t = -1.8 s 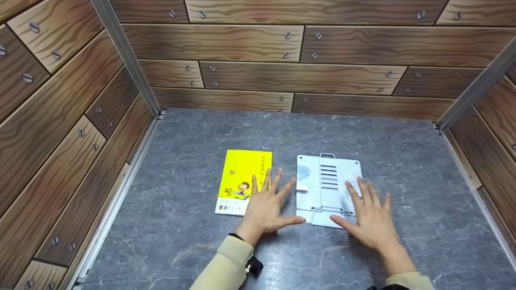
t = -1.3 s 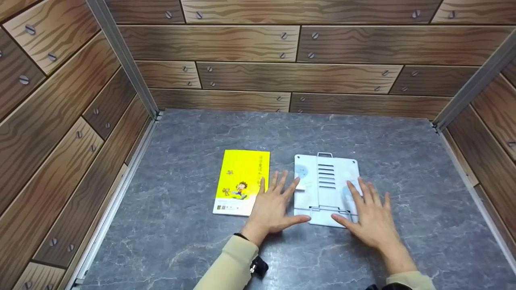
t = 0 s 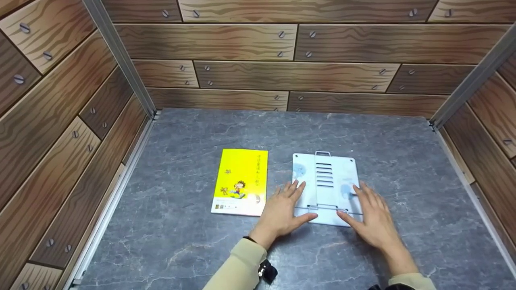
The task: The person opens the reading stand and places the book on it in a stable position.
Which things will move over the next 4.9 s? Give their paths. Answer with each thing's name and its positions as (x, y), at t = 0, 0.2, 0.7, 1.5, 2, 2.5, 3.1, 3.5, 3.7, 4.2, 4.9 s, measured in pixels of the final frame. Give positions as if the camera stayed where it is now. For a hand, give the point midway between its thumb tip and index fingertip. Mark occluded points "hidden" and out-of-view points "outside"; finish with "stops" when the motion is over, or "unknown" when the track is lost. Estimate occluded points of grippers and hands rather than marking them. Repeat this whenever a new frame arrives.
left hand: (316, 200) (318, 201) (317, 202) (317, 205) (317, 207) (315, 208) (317, 210) stops
right hand: (350, 201) (352, 201) (356, 202) (356, 207) (355, 210) (354, 210) (352, 211) stops

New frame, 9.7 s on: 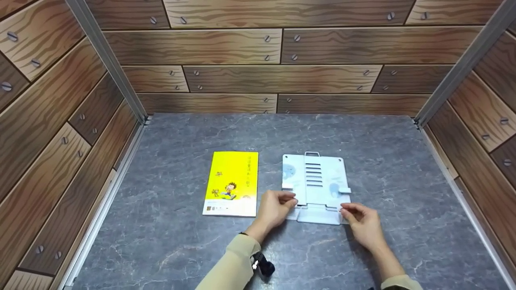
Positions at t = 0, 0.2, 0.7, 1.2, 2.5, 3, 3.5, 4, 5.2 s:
left hand: (302, 199) (300, 194) (292, 179) (290, 170) (289, 170) (289, 170) (291, 168) stops
right hand: (345, 210) (349, 205) (352, 189) (355, 177) (351, 177) (351, 175) (353, 173) (355, 172) (359, 174)

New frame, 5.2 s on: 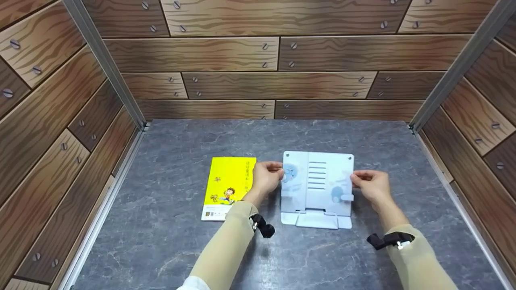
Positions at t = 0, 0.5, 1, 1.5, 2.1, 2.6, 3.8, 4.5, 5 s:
left hand: (290, 172) (291, 173) (291, 174) (291, 175) (291, 177) (292, 178) (333, 167) (330, 170) (328, 170)
right hand: (357, 178) (358, 180) (359, 181) (360, 182) (360, 185) (361, 187) (362, 187) (360, 191) (359, 194)

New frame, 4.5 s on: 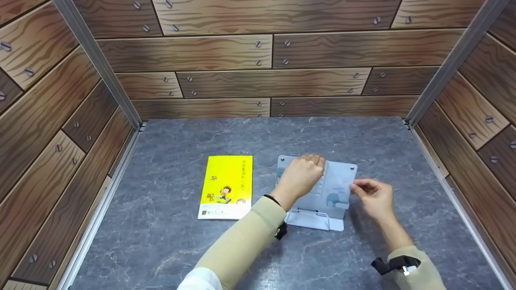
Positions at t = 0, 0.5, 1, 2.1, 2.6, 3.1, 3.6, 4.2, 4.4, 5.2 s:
light blue folding reading stand: (314, 192) (312, 192) (309, 191) (304, 190) (303, 190) (301, 191) (300, 188) (298, 187) stops
left hand: (324, 166) (323, 167) (322, 166) (320, 169) (319, 171) (319, 170) (314, 171) (312, 172) (311, 173) (308, 172)
right hand: (356, 187) (355, 190) (351, 195) (341, 203) (337, 206) (333, 208) (326, 211) (320, 213) (318, 213) (313, 214)

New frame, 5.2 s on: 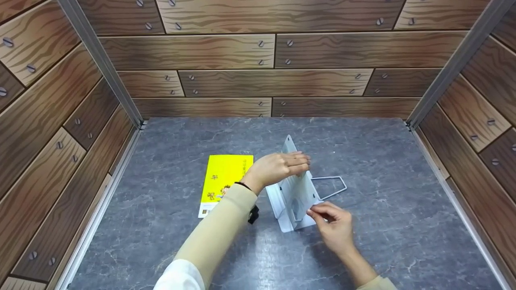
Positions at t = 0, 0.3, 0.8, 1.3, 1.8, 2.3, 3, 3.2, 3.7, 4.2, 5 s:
left hand: (309, 172) (310, 172) (320, 190) (325, 196) (323, 197) (320, 196) (314, 198) stops
right hand: (314, 214) (314, 214) (314, 213) (314, 212) (312, 214) (310, 213) (332, 201) (341, 200) (353, 199) (349, 197) (344, 196)

